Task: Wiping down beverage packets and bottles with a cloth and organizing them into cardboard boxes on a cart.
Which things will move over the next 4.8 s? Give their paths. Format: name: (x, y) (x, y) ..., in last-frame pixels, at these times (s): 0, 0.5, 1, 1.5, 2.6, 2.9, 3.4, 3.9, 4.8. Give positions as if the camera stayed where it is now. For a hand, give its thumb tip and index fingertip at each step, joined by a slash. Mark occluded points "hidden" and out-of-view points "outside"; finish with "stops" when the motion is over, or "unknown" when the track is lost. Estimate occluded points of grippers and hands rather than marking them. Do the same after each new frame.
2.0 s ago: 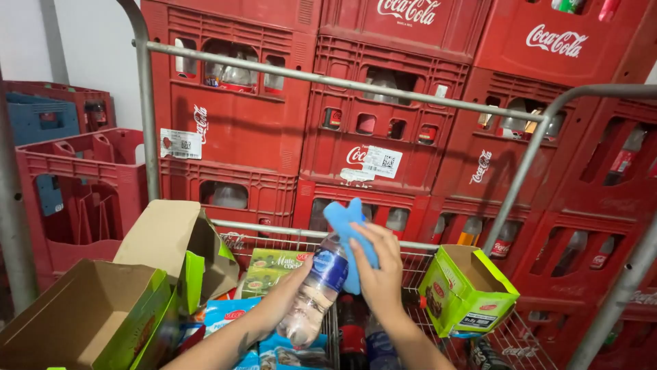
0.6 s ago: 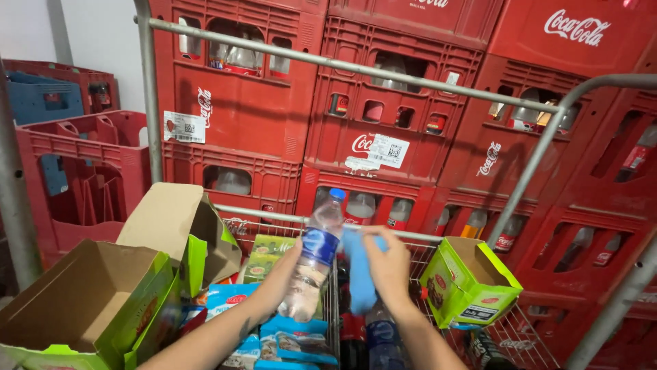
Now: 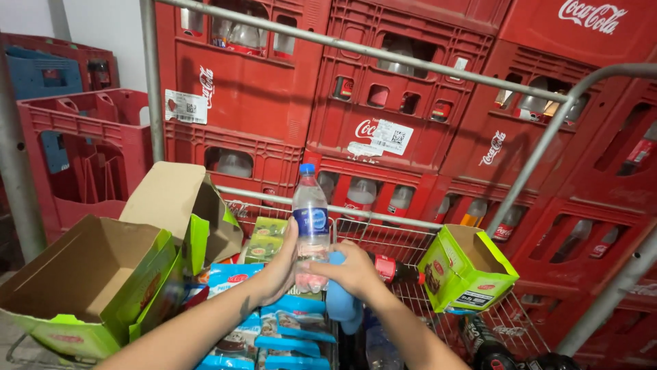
clear water bottle with blue label: (311, 228) (304, 236) (307, 230) (324, 263) (309, 236) (310, 235) (301, 233) (306, 225) (323, 258)
blue cloth: (342, 296) (337, 305) (285, 274) (355, 224) (340, 303) (339, 299) (337, 298) (291, 263) (356, 216)
left hand: (291, 219)/(326, 222) (292, 221)/(315, 238) (296, 225)/(322, 237) (321, 239)/(342, 253) (290, 225)/(278, 220) (292, 224)/(306, 219) (282, 219)/(313, 233) (285, 225)/(307, 237) (310, 233)/(333, 233)
right hand: (306, 266)/(311, 263) (303, 266)/(306, 272) (288, 295)/(283, 259) (359, 216)/(362, 207) (299, 288)/(313, 272) (305, 281)/(311, 273) (305, 269)/(306, 262) (296, 284)/(281, 267) (360, 213)/(357, 199)

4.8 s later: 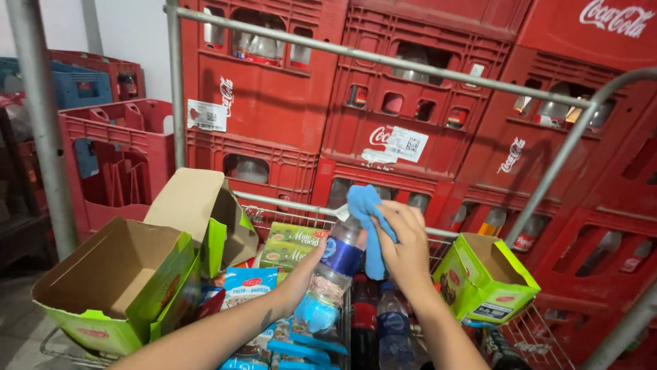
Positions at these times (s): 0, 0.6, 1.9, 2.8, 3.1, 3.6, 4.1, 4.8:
clear water bottle with blue label: (337, 265) (324, 237) (338, 262) (344, 262) (308, 235) (277, 219) (274, 217) (284, 219)
blue cloth: (370, 224) (284, 298) (388, 231) (386, 239) (363, 250) (308, 305) (321, 296) (315, 305)
left hand: (324, 240)/(347, 240) (308, 222)/(324, 258) (349, 267)/(347, 243) (352, 268)/(342, 247) (305, 226)/(316, 221) (266, 223)/(263, 211) (266, 220)/(260, 204) (273, 226)/(269, 209)
right hand: (374, 221)/(371, 207) (285, 327)/(288, 305) (419, 212)/(387, 206) (403, 208)/(400, 231) (374, 210)/(373, 210) (319, 262)/(301, 289) (320, 264)/(314, 274) (320, 258)/(304, 286)

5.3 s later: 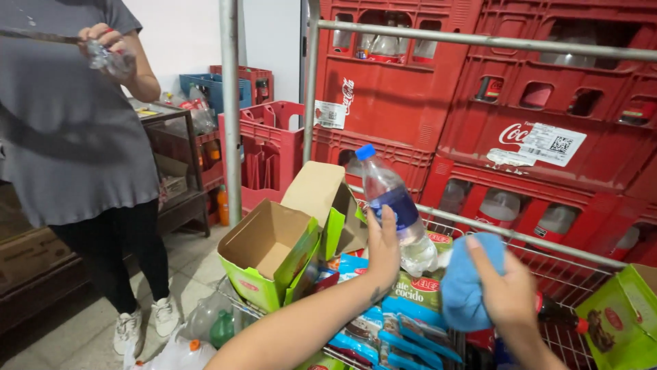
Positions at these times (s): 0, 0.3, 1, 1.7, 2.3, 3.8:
clear water bottle with blue label: (395, 211) (422, 226) (416, 222) (428, 228) (468, 239) (577, 264)
blue cloth: (469, 282) (456, 273) (436, 308) (429, 309) (429, 309) (436, 313)
left hand: (384, 210)/(371, 200) (419, 227)/(419, 209) (393, 212)/(414, 211) (416, 218)/(417, 209) (436, 232)/(450, 222) (461, 298)/(456, 292)
right hand: (473, 244)/(469, 253) (466, 246)/(454, 251) (431, 293)/(430, 276) (422, 279)/(447, 235) (440, 270)/(468, 230) (552, 247)/(590, 252)

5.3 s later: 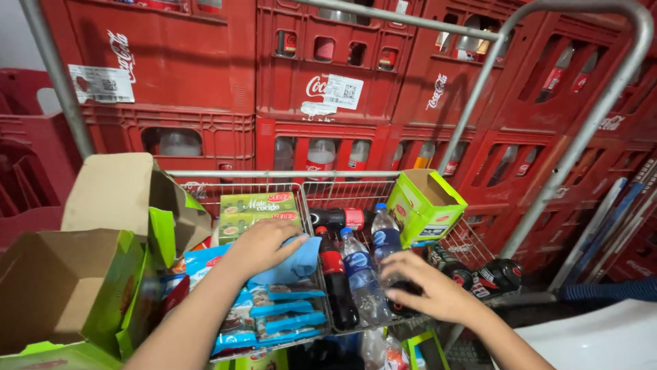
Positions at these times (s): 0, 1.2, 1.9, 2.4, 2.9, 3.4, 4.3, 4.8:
clear water bottle with blue label: (388, 249) (412, 255) (392, 267) (394, 277) (402, 274) stops
black can with red tab: (404, 298) (451, 272) (466, 273) (468, 275) (451, 262) (469, 263) (461, 268) (460, 268)
black can with red tab: (450, 267) (450, 267) (450, 267) (450, 267) (450, 267) (451, 262) (455, 251) (455, 246)
left hand: (307, 240)/(302, 237) (406, 233)/(391, 201) (405, 227)/(378, 212) (410, 244)/(391, 225) (411, 259)/(423, 241) (470, 293)/(455, 255) (464, 290)/(443, 256) (458, 290)/(439, 255)
right hand: (389, 293)/(379, 282) (435, 277)/(436, 259) (444, 276)/(439, 261) (445, 275)/(438, 264) (435, 270)/(440, 241) (446, 253)/(447, 237) (463, 271)/(454, 240) (467, 260)/(465, 234)

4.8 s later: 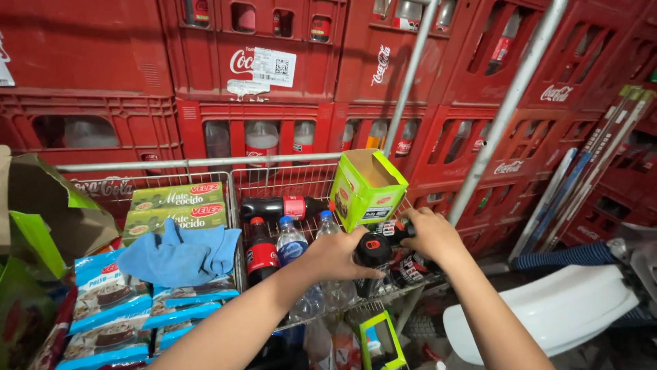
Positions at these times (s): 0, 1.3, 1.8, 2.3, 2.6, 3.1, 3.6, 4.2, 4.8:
open green cardboard box without lid: (10, 298) (10, 298) (10, 298) (10, 298) (10, 298) (10, 298) outside outside outside
black can with red tab: (372, 259) (362, 265) (348, 274) (333, 314) stops
black can with red tab: (395, 230) (406, 230) (406, 240) stops
left hand: (381, 280)/(367, 243) (383, 283)/(369, 246) (374, 280)/(368, 244) (333, 247)/(325, 227) (105, 253)/(82, 218) outside outside outside outside
right hand: (404, 244)/(402, 217) (397, 239)/(400, 207) (361, 241)/(357, 234) (329, 199)/(324, 199) (251, 180)/(255, 181) (257, 194)/(260, 197) (252, 197)/(256, 203) (252, 200)/(257, 209) (249, 198)/(251, 203)

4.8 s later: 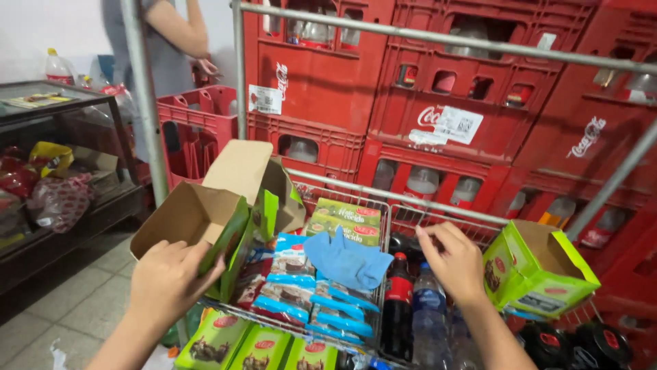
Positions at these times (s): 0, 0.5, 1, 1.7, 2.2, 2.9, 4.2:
open green cardboard box without lid: (191, 228) (170, 230) (174, 229) (101, 214) (310, 234) (446, 269) (429, 232)
left hand: (222, 255)/(204, 256) (207, 251)/(187, 266) (205, 258)/(191, 269) (150, 251)/(120, 284) (284, 294)/(297, 280) (424, 302)/(423, 297) (415, 262)/(406, 254)
right hand: (421, 233)/(420, 238) (229, 303)/(226, 264) (222, 299)/(210, 267) (227, 309)/(218, 268) (411, 240)/(403, 230) (500, 239)/(498, 243) (468, 210)/(477, 206)

